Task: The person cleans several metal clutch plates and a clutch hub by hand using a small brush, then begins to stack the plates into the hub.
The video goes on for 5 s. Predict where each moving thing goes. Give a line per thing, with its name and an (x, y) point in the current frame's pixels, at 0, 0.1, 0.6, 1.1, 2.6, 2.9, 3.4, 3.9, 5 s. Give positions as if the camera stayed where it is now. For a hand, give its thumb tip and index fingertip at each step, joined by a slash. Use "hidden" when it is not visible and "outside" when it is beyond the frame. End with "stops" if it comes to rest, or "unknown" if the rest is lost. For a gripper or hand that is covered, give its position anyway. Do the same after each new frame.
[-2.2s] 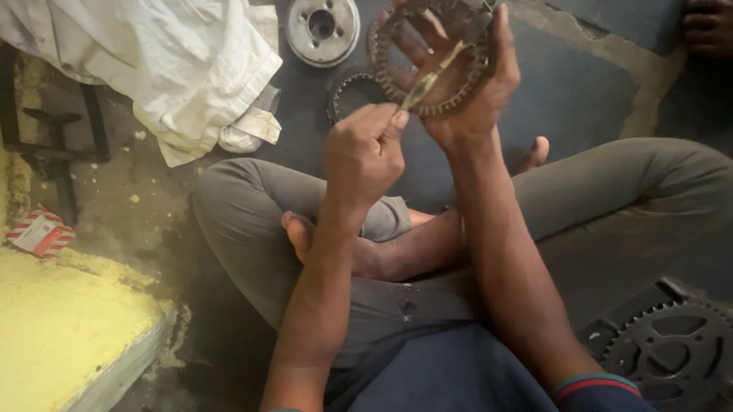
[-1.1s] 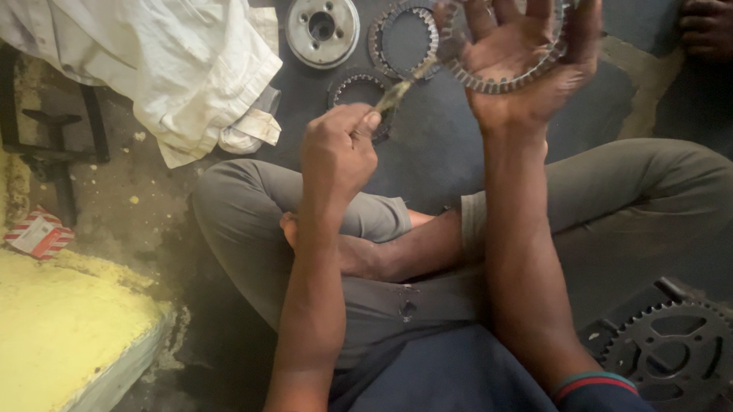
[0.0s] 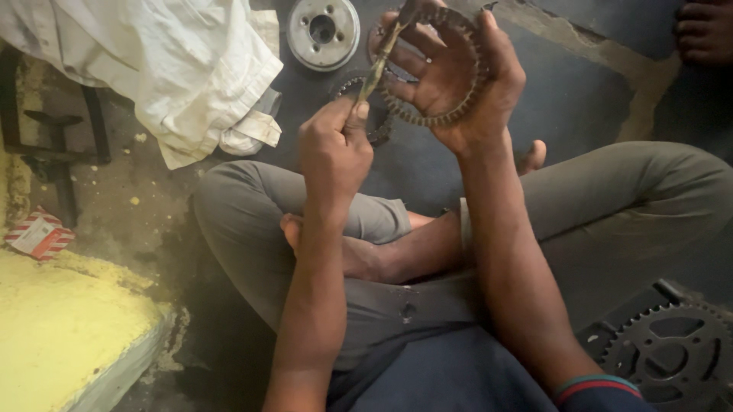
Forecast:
small dirty toothbrush: (380, 62) (380, 60) (374, 51) (366, 51) (368, 47) (365, 48) (323, 47) (382, 124) (391, 133)
silver toothed clutch plate: (429, 65) (427, 68) (416, 78) (414, 82) (424, 58) (409, 46) (388, 90) (459, 173) (493, 182)
left hand: (365, 102)/(362, 105) (365, 101)/(362, 102) (361, 100)/(361, 101) (358, 98)/(360, 113) (354, 96)/(360, 99) (352, 95)/(357, 95) (345, 102)/(331, 96) (398, 155)/(389, 140) (375, 193)/(374, 147)
right hand: (497, 23)/(424, 14) (489, 23)/(418, 17) (469, 31)/(395, 25) (470, 33)/(395, 29) (448, 45)/(446, 28) (453, 43)/(441, 22) (455, 64)/(419, 61) (544, 158)/(449, 117) (648, 153)/(507, 82)

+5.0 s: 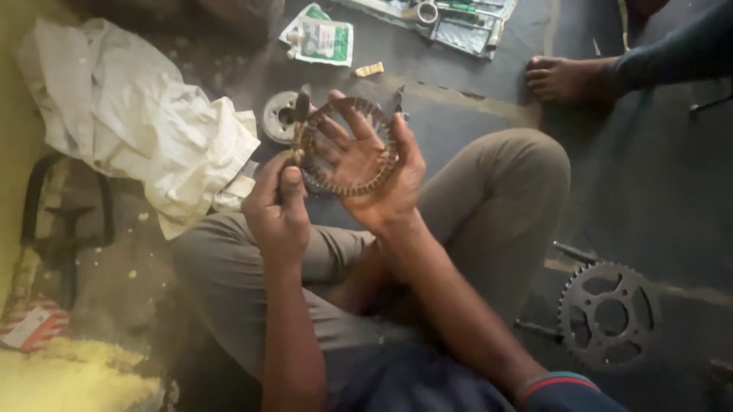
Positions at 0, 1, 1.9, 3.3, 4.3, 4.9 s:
small dirty toothbrush: (298, 140) (307, 123) (310, 126) (300, 127) (309, 125) (300, 123)
silver toothed clutch plate: (349, 147) (341, 94) (339, 91) (330, 124) (342, 94) (332, 103)
left hand: (294, 169)/(294, 155) (304, 138)/(308, 138) (303, 137)/(305, 140) (299, 139)/(314, 154) (301, 133)/(306, 149) (293, 135)/(300, 147)
right hand: (405, 113)/(335, 99) (374, 61)/(318, 60) (374, 56)/(316, 62) (357, 89)/(306, 92) (381, 56)/(320, 60) (365, 66)/(311, 71)

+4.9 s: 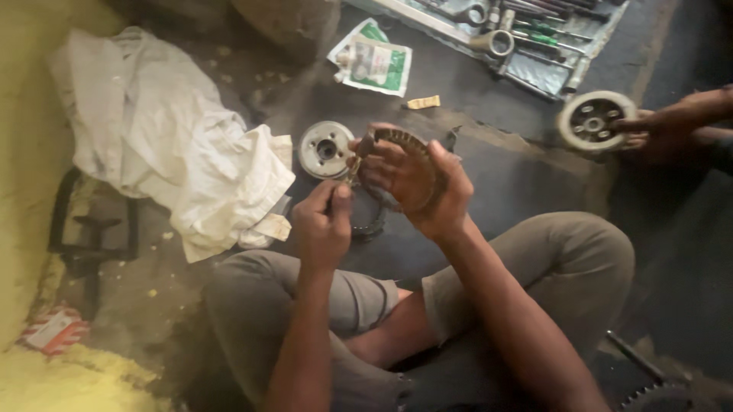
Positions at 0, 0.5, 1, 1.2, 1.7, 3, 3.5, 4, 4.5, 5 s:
small dirty toothbrush: (353, 169) (353, 167) (360, 172) (354, 172) (365, 176) (413, 206) (413, 198) (393, 188) (362, 176) (352, 179)
silver toothed clutch plate: (396, 171) (396, 171) (422, 153) (399, 171) (432, 151) (419, 153) (432, 147) (453, 143) (408, 171) (392, 187)
left hand: (344, 184)/(349, 194) (345, 183)/(348, 197) (350, 186)/(353, 194) (345, 185)/(349, 196) (356, 187)/(358, 197) (397, 213)/(393, 213) (397, 210)/(392, 213) (379, 196)/(374, 205) (353, 187)/(352, 188) (346, 188)/(351, 198)
right hand: (444, 141)/(376, 126) (435, 138)/(369, 128) (477, 124)/(402, 107) (440, 137)/(371, 130) (497, 123)/(416, 99) (475, 133)/(408, 107) (496, 124)/(428, 94) (527, 123)/(448, 95) (460, 135)/(380, 124) (426, 154)/(355, 154)

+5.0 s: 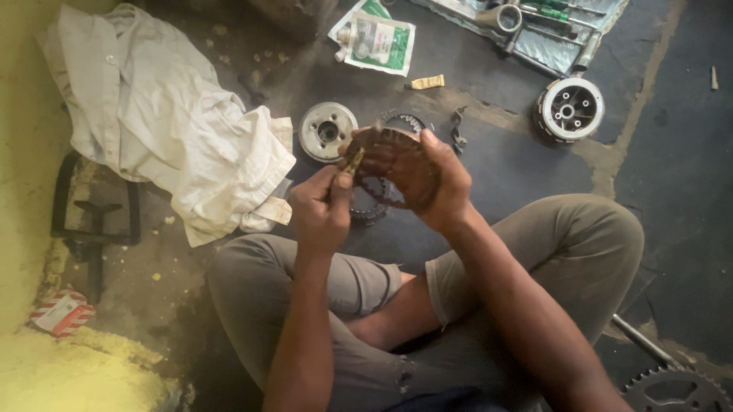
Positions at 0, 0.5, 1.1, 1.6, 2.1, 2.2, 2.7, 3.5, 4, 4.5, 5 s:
small dirty toothbrush: (354, 161) (379, 166) (420, 183) (351, 153) (399, 171) (422, 175) (400, 167) (402, 166) (403, 169) (414, 174) (417, 174)
silver toothed clutch plate: (395, 168) (395, 164) (465, 118) (403, 160) (415, 148) (425, 139) (451, 126) (466, 116) (464, 118) (446, 127) (436, 137)
left hand: (348, 170)/(353, 181) (366, 178)/(359, 203) (395, 190)/(391, 196) (342, 165)/(349, 176) (384, 178)/(380, 188) (400, 184)/(398, 191) (381, 176)/(376, 190) (386, 180)/(379, 194) (385, 183)/(381, 197) (397, 185)/(388, 198) (400, 185)/(390, 200)
right hand: (431, 133)/(357, 135) (434, 127)/(364, 129) (540, 84)/(453, 77) (447, 122)/(380, 120) (464, 115)/(392, 105) (484, 106)/(410, 93) (515, 104)/(434, 83) (527, 94)/(449, 74) (536, 94)/(457, 74) (512, 97)/(434, 79) (497, 112)/(422, 91)

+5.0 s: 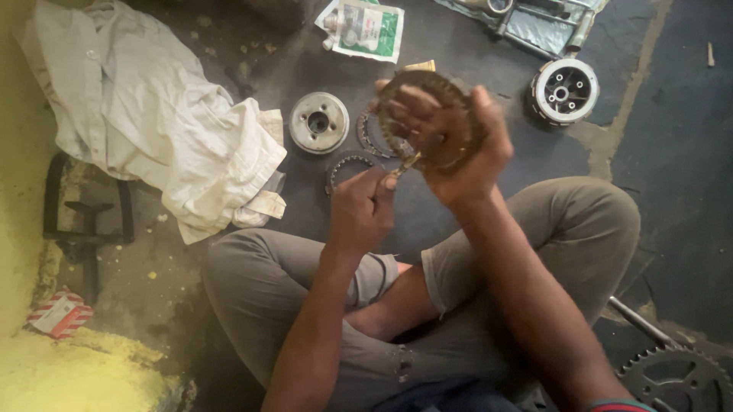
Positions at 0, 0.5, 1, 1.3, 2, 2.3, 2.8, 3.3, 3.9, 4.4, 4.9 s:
small dirty toothbrush: (410, 161) (413, 162) (409, 160) (410, 163) (403, 158) (404, 161) (347, 138) (341, 133) (337, 130) (333, 125) (281, 123)
silver toothed clutch plate: (427, 121) (446, 114) (454, 115) (446, 118) (475, 106) (458, 115) (435, 104) (415, 121) (398, 129) stops
black tabbed clutch friction plate: (355, 182) (355, 182) (355, 182) (355, 182) (355, 182) (355, 182) (355, 182) (355, 182) (355, 182) (355, 182) (334, 137)
left hand: (393, 173)/(384, 189) (397, 172)/(388, 185) (390, 173)/(385, 183) (394, 173)/(387, 186) (384, 171)/(380, 178) (386, 170)/(380, 181) (339, 153)/(343, 163) (329, 150)/(336, 160) (325, 150)/(330, 156) (317, 148)/(325, 155) (300, 141)/(294, 140)
right hand: (490, 93)/(412, 73) (519, 89)/(429, 69) (525, 95)/(437, 66) (506, 104)/(423, 73) (546, 98)/(456, 56) (517, 116)/(434, 68) (474, 67)/(430, 60) (439, 86)/(414, 84) (390, 122)/(390, 117) (371, 152)/(379, 147) (372, 116)/(374, 113)

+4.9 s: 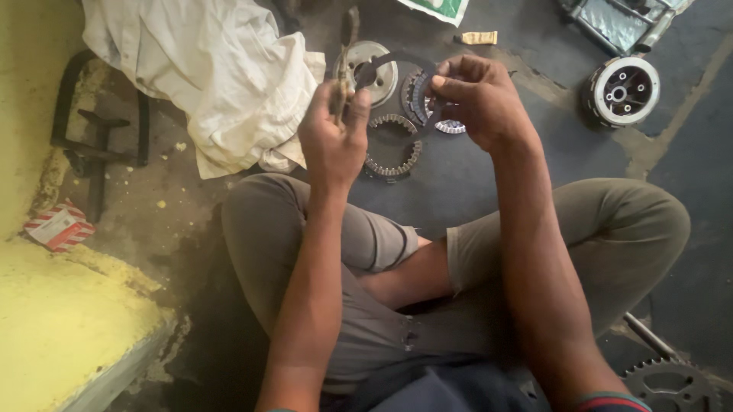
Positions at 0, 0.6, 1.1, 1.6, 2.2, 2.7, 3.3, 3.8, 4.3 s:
small dirty toothbrush: (342, 66) (334, 74) (385, 84) (437, 112) (444, 126) (403, 94) (400, 88) (376, 89) (363, 82)
black tabbed clutch friction plate: (389, 96) (406, 114) (441, 93) (433, 97) (504, 61) (470, 80) (446, 94) (407, 78) (430, 98)
left hand: (360, 90)/(350, 89) (358, 100)/(357, 91) (370, 103)/(373, 108) (416, 124)/(407, 139) (424, 132)/(412, 148) (385, 112)/(386, 120) (385, 109)/(387, 117) (393, 115)/(391, 131) (380, 106)/(378, 120)
right hand: (436, 80)/(438, 77) (458, 65)/(380, 61) (493, 50)/(426, 27) (484, 55)/(420, 34) (581, 42)/(530, 27) (540, 49)/(462, 15) (495, 56)/(425, 29) (465, 49)/(436, 36) (499, 56)/(405, 43)

